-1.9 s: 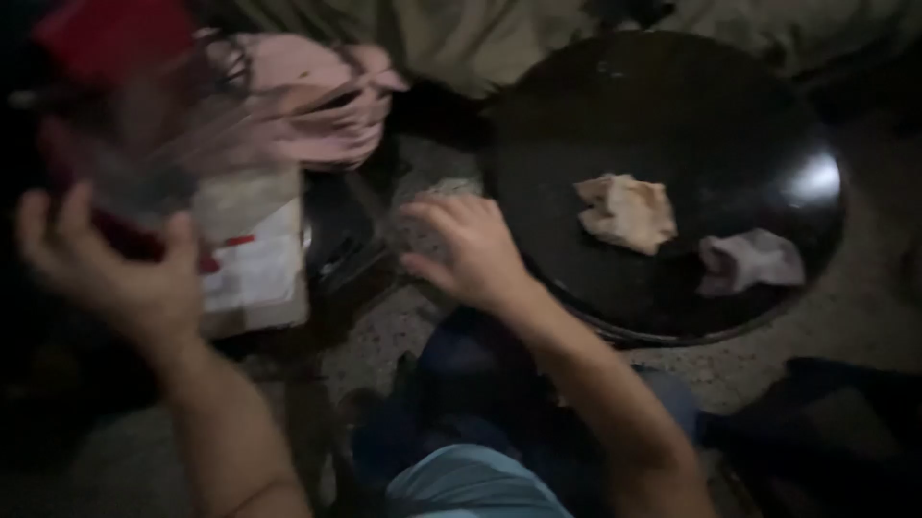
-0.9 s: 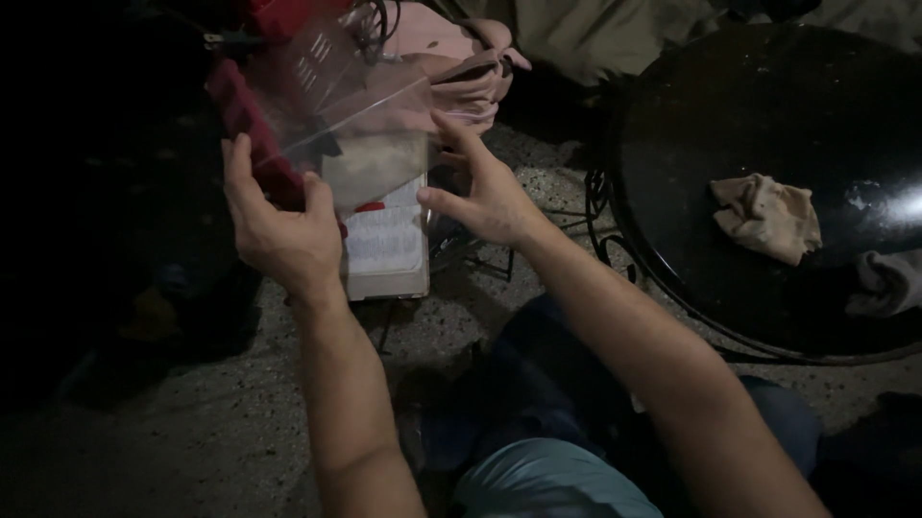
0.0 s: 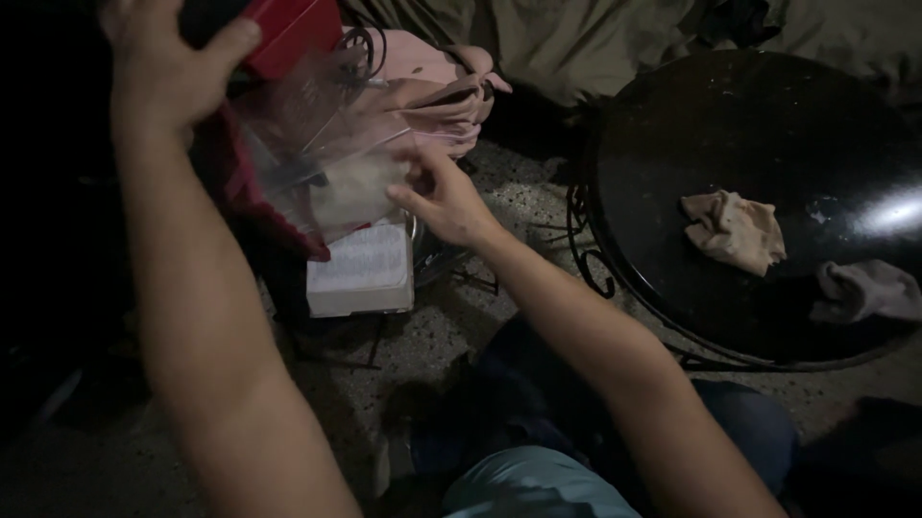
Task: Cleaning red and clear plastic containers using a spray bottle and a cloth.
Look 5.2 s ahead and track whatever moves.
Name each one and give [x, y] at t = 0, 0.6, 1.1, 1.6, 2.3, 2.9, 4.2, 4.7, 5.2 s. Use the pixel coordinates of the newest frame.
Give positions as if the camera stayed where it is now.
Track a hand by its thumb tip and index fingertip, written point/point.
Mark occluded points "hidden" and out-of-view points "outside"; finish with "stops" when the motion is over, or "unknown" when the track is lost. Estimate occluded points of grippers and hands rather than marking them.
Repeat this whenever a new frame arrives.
clear plastic container with red striped top: [320, 161] [327, 186] [324, 181] [374, 149] [702, 88] [917, 123] outside outside outside
red popcorn maker base with black top: [274, 32] [252, 10] [253, 0] [255, 10] [224, 7] outside [828, 84] [862, 89] [903, 92]
left hand: [245, 23]/outside [290, 88]/outside [282, 85]/outside [285, 85]/[236, 3] [279, 61]/[228, 10] outside [795, 140]/[817, 77] [819, 149]/[842, 87] [835, 158]/[870, 67]
right hand: [391, 192]/[396, 158] [418, 189]/[412, 195] [426, 192]/[418, 195] [492, 184]/[486, 191] [762, 181]/[749, 176] outside outside outside outside

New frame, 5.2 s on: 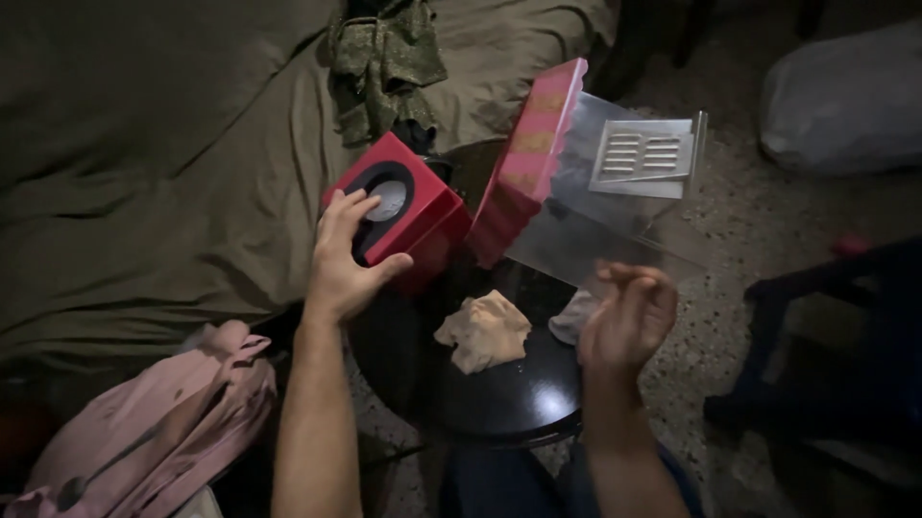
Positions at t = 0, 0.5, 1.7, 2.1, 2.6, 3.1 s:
clear plastic container with red striped top: [583, 176] [569, 187] [320, 373] [361, 357] [486, 309] [495, 288]
red popcorn maker base with black top: [398, 209] [377, 197] stops
beige cloth: [484, 331] [484, 331] [475, 301] [574, 238] [625, 233] [576, 230]
left hand: [414, 263]/[375, 200] [370, 291]/[348, 250] [305, 457]/[231, 455] [367, 425]/[291, 428] [511, 370]/[450, 335] [515, 368]/[418, 326]
right hand: [650, 281]/[635, 274] [651, 288]/[640, 278] [474, 341]/[456, 312] [585, 251]/[602, 243] [632, 237]/[652, 226] [593, 249]/[600, 223]

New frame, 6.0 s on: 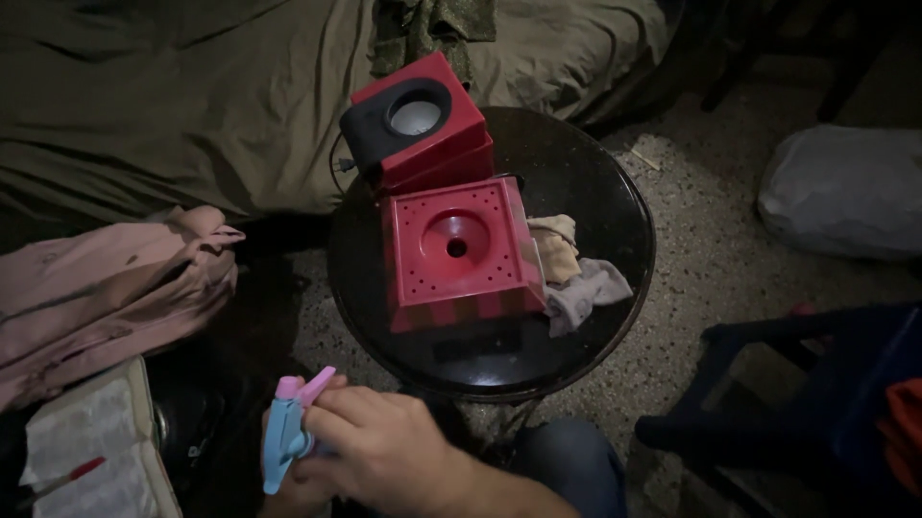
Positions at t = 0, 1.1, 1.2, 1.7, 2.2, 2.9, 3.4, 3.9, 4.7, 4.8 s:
clear plastic container with red striped top: [461, 259] [452, 269] [454, 266] [592, 259] [635, 215] [498, 276] [509, 287] stops
blue spray bottle with pink nozzle: [298, 436] [360, 410] [363, 406] [404, 404] [355, 374] [317, 415] [358, 426] [375, 434] [339, 445] [340, 448]
right hand: [309, 472]/[310, 417] [515, 293]/[518, 277] [517, 306]/[522, 284] [617, 345]/[652, 319] [670, 286]/[671, 261] [557, 298]/[549, 282] [577, 356]/[602, 348] [456, 421]/[460, 395] [364, 407]/[361, 392] [362, 410]/[356, 396]

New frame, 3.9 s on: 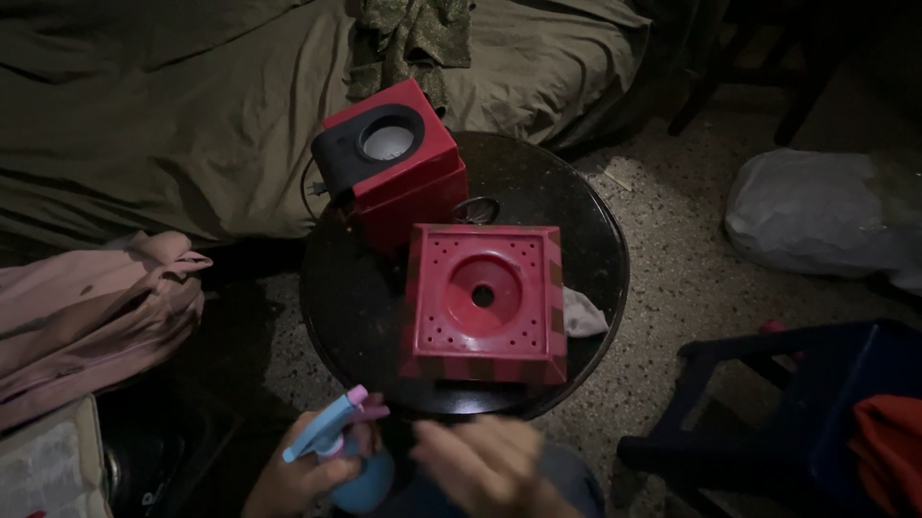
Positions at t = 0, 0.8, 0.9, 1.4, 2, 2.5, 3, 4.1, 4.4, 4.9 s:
clear plastic container with red striped top: [483, 305] [483, 305] [483, 305] [483, 305] [483, 305] [483, 305] [479, 301] [459, 297] [461, 298] [474, 296]
blue spray bottle with pink nozzle: [346, 458] [308, 471] [309, 475] [323, 471] [318, 473] [307, 440] [325, 409] [349, 392] stops
left hand: [355, 462]/[369, 389] [321, 487]/[331, 463] [320, 484]/[329, 462] [334, 485]/[343, 458] [332, 488]/[352, 443] [324, 450]/[323, 389] [336, 407]/[310, 341] [364, 385]/[345, 336] stops
right hand: [429, 441]/[432, 414] [334, 431]/[331, 416] [332, 435]/[326, 420] [348, 430]/[346, 421] [340, 430]/[359, 424] [408, 488]/[438, 464] [583, 326]/[577, 300] [555, 358]/[556, 319] [530, 332]/[541, 312] [547, 318]/[555, 298]

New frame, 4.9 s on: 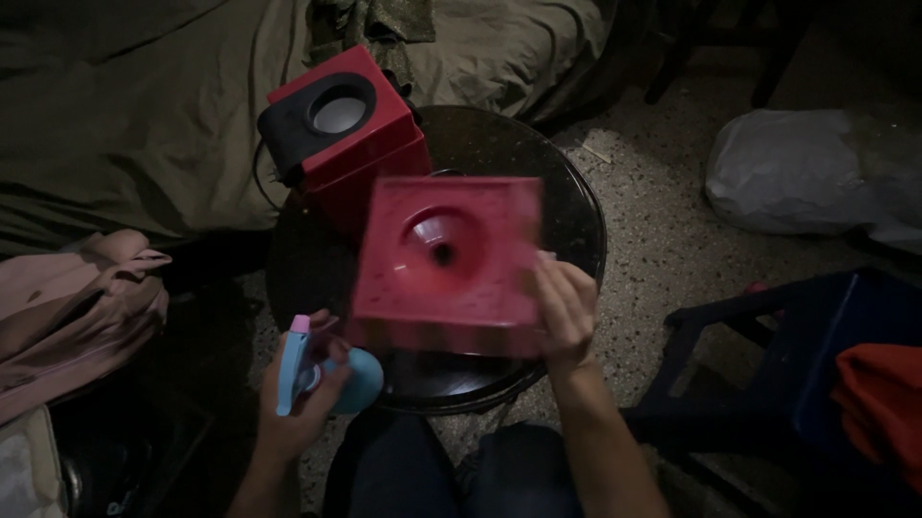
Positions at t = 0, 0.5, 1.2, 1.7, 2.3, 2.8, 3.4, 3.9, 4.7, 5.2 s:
clear plastic container with red striped top: [449, 269] [641, 187] [558, 191] [544, 199] [541, 200] [546, 202] stops
blue spray bottle with pink nozzle: [326, 374] [363, 368] [412, 340] [420, 331] [414, 348] [427, 358] [426, 354] [415, 347] [421, 346] [433, 336]
left hand: [348, 370]/[322, 314] [381, 364]/[384, 308] [432, 336]/[440, 288] [442, 318]/[444, 288] [399, 347]/[387, 275] [390, 360]/[382, 336] [433, 312]/[419, 301] [425, 333]/[389, 284] [437, 356]/[450, 295] [454, 321]/[462, 294]
right hand: [522, 285]/[529, 265] [602, 257]/[609, 241] [560, 260]/[554, 248] [549, 262]/[540, 251] [541, 268]/[544, 255] [552, 270]/[551, 255] [545, 270]/[541, 256] [549, 269]/[545, 254] [547, 280]/[556, 260] [539, 281]/[548, 260]

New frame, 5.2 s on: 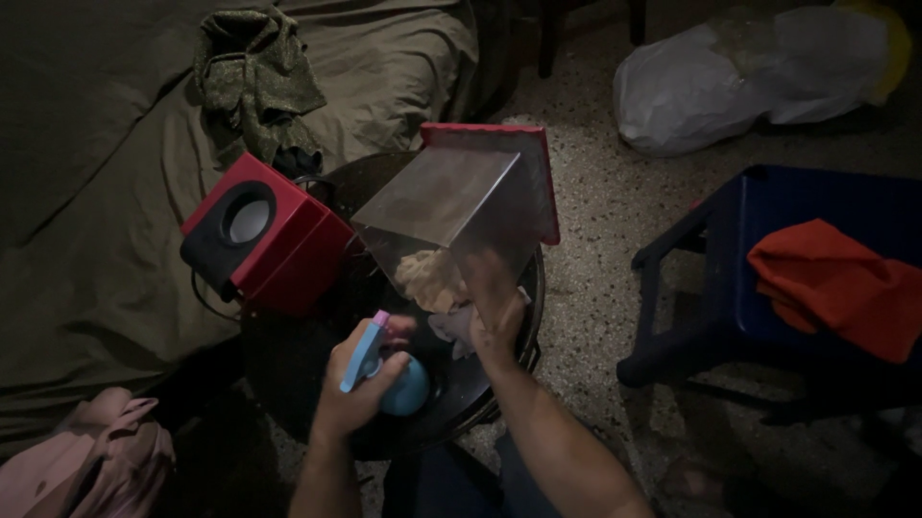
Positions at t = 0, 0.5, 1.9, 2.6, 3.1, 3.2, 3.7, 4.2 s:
clear plastic container with red striped top: [461, 210] [460, 207] [492, 181] [501, 174] [565, 150] [563, 156] [531, 162] [531, 164]
blue spray bottle with pink nozzle: [388, 373] [391, 364] [389, 377] [410, 362] [389, 367] [390, 369] [401, 366] [401, 363]
left hand: [402, 351]/[400, 324] [415, 338]/[412, 321] [411, 361]/[400, 324] [431, 347]/[423, 321] [409, 341]/[408, 320] [415, 344]/[413, 328] [430, 344]/[426, 321] [419, 340]/[417, 320]
right hand: [476, 281]/[476, 260] [480, 279]/[478, 258] [527, 237]/[541, 211] [532, 231]/[552, 203] [543, 227]/[540, 210] [543, 231]/[534, 221] [526, 241]/[509, 228] [520, 243]/[505, 223]

